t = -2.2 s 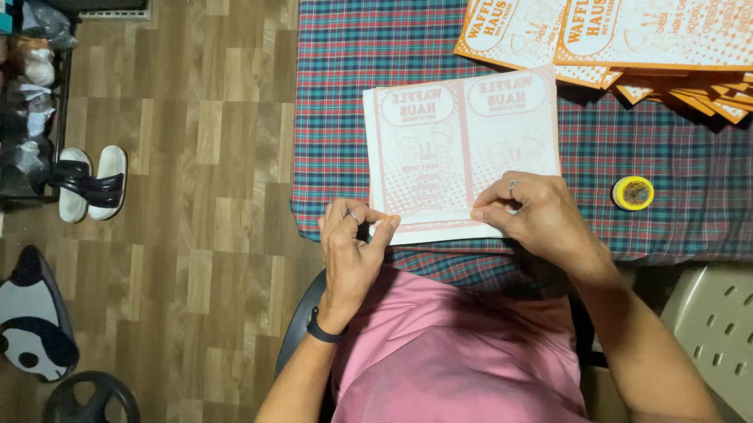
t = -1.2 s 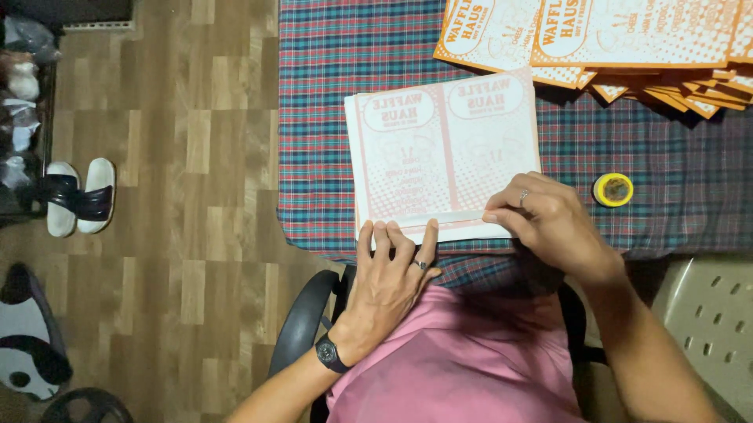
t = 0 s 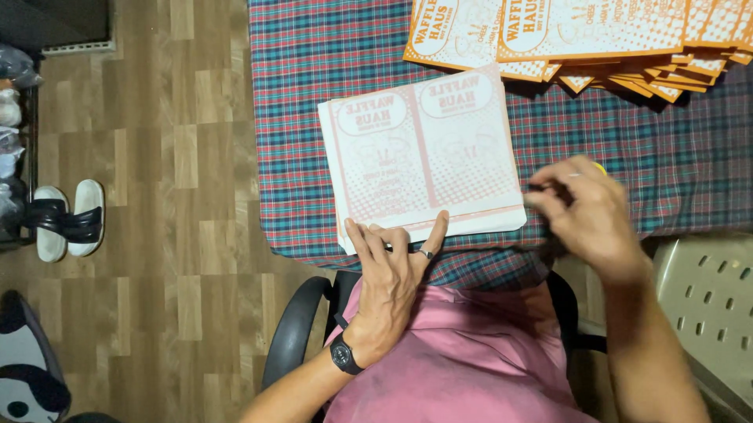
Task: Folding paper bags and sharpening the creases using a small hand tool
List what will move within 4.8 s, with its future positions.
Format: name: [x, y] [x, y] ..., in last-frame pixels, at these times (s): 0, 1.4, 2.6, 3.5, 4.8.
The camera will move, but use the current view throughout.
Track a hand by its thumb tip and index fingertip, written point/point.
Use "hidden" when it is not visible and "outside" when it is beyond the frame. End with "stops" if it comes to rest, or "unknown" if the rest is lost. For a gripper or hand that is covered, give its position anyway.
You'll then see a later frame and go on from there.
small round yellow creasing tool: [594, 173] [547, 190] [417, 224] [316, 218] [310, 218]
left hand: [374, 245]/[448, 211] [379, 255]/[422, 219] [432, 237]/[421, 219] [324, 220]/[313, 202] [355, 230]/[354, 231]
right hand: [532, 194]/[534, 183] [537, 195]/[545, 189] [433, 225]/[436, 221] [436, 227]/[437, 224] [422, 231]/[421, 217]

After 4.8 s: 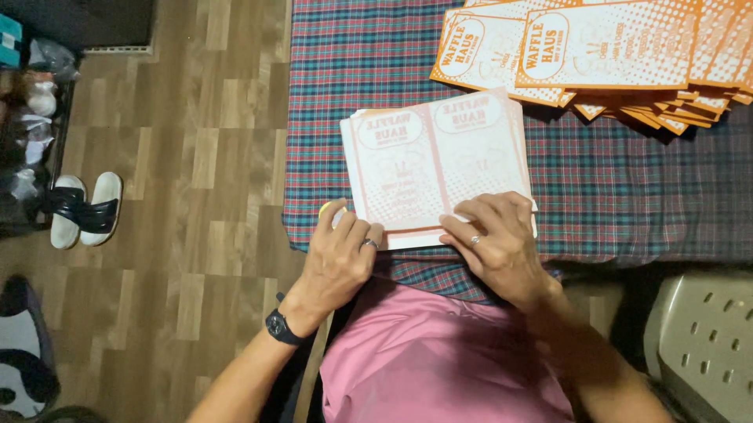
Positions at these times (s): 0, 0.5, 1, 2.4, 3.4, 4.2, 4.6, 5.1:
orange and white Waffle Haus paper bag sheet: [438, 165] [429, 164] [430, 148] [434, 155] stops
left hand: [377, 228]/[376, 228] [414, 247]/[416, 238] [460, 234]/[459, 234] [495, 222]/[480, 223] [489, 224]/[477, 219] [465, 233]/[452, 220] [430, 229]/[410, 232] [426, 225]/[407, 231]
right hand: [440, 233]/[441, 220] [485, 200]/[474, 199] [495, 226]/[501, 216] [508, 222]/[513, 224] [511, 223]/[512, 219] [508, 244]/[493, 233] [486, 250]/[474, 231] [482, 249]/[468, 230]

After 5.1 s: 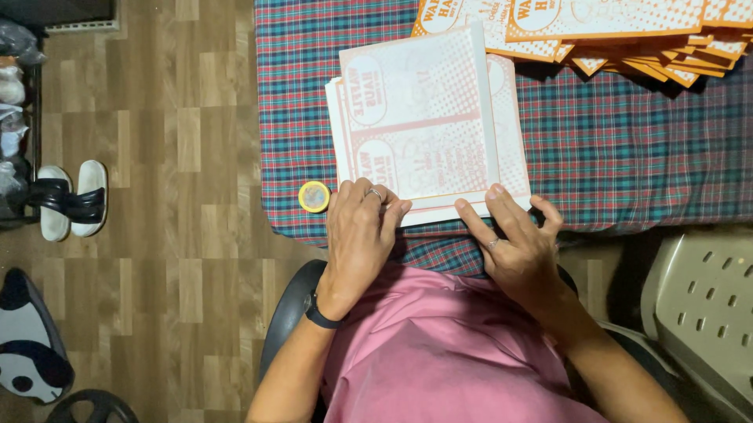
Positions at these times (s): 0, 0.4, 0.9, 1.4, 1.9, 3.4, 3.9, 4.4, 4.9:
small round yellow creasing tool: [314, 196] [314, 196] [314, 196] [314, 196] [314, 196] hidden hidden [416, 199] [445, 198]
left hand: [411, 203]/[391, 210] [382, 205]/[363, 216] [379, 204]/[362, 215] [385, 216]/[389, 216] [381, 204]/[378, 207] [382, 214]/[378, 199] [373, 216]/[370, 202] [429, 205]/[427, 193] [466, 208]/[467, 182]
right hand: [472, 225]/[456, 205] [466, 226]/[452, 204] [465, 225]/[454, 205] [468, 225]/[456, 202] [469, 226]/[457, 204] [467, 227]/[457, 206] [467, 227]/[457, 206] [468, 231]/[482, 194] [459, 237]/[477, 195]

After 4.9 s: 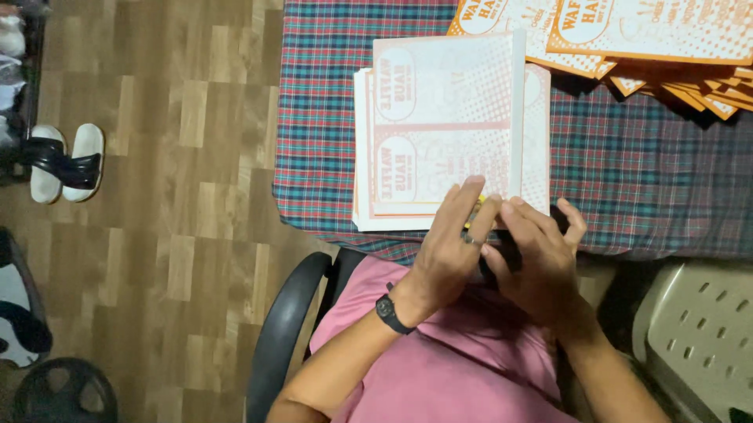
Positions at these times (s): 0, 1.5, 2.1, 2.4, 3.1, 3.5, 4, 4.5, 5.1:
small round yellow creasing tool: [478, 208] [621, 190] [628, 194] stops
orange and white Waffle Haus paper bag sheet: [447, 126] [427, 141] [447, 204] [454, 238] [467, 269] [470, 265] [464, 264] [461, 266] [455, 272]
left hand: [492, 218]/[497, 193] [476, 240]/[471, 225] [512, 285]/[510, 286] [539, 312]/[526, 295] [495, 237]/[496, 220] [480, 223]/[479, 213] [471, 218]/[469, 214] [478, 228]/[474, 217] [464, 222]/[461, 220]
right hand: [477, 247]/[502, 206] [609, 187]/[617, 190] [542, 229]/[534, 263] [517, 230]/[520, 211] [506, 250]/[493, 235] [520, 275]/[511, 250] [524, 275]/[521, 274] [523, 275]/[520, 277] [522, 268]/[523, 264]

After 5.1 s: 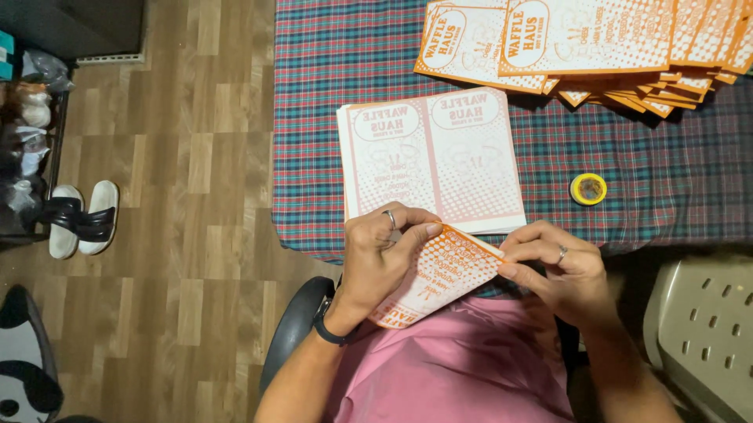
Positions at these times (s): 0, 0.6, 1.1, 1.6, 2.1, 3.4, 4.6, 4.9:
orange and white Waffle Haus paper bag sheet: [438, 273] [442, 265] [440, 158] [429, 157] [429, 158] [442, 208] [463, 286] [484, 217]
left hand: [438, 225]/[436, 223] [433, 226]/[433, 226] [420, 224]/[422, 215] [408, 234]/[408, 225] [413, 230]/[414, 227] [434, 251]/[431, 233] [426, 264]/[428, 258] [415, 231]/[432, 214]
right hand: [500, 265]/[499, 260] [503, 253]/[507, 242] [472, 230]/[466, 226] [476, 217]/[462, 217] [478, 216]/[464, 217] [508, 242]/[519, 229] [525, 259]/[544, 254] [576, 211]/[570, 196]

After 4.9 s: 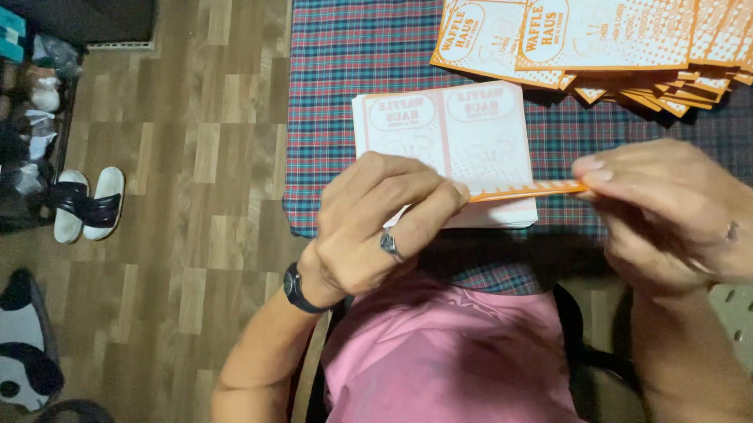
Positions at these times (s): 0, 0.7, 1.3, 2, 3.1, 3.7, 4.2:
small round yellow creasing tool: [600, 184] [600, 184] [600, 184] [597, 179] [505, 188] [467, 146] [455, 79]
orange and white Waffle Haus paper bag sheet: [506, 197] [434, 149] [434, 146] [434, 146] [435, 150] stops
left hand: [441, 204]/[459, 189] [397, 225]/[419, 213] [416, 222]/[421, 218] [415, 222]/[413, 228] [427, 233]/[421, 227] [450, 256]/[460, 212] [449, 248]/[458, 209]
right hand: [596, 196]/[590, 181] [479, 208]/[472, 208] [479, 207]/[472, 207] [592, 191]/[595, 176] [495, 199]/[504, 173] [455, 157]/[465, 133] [442, 93]/[453, 62]

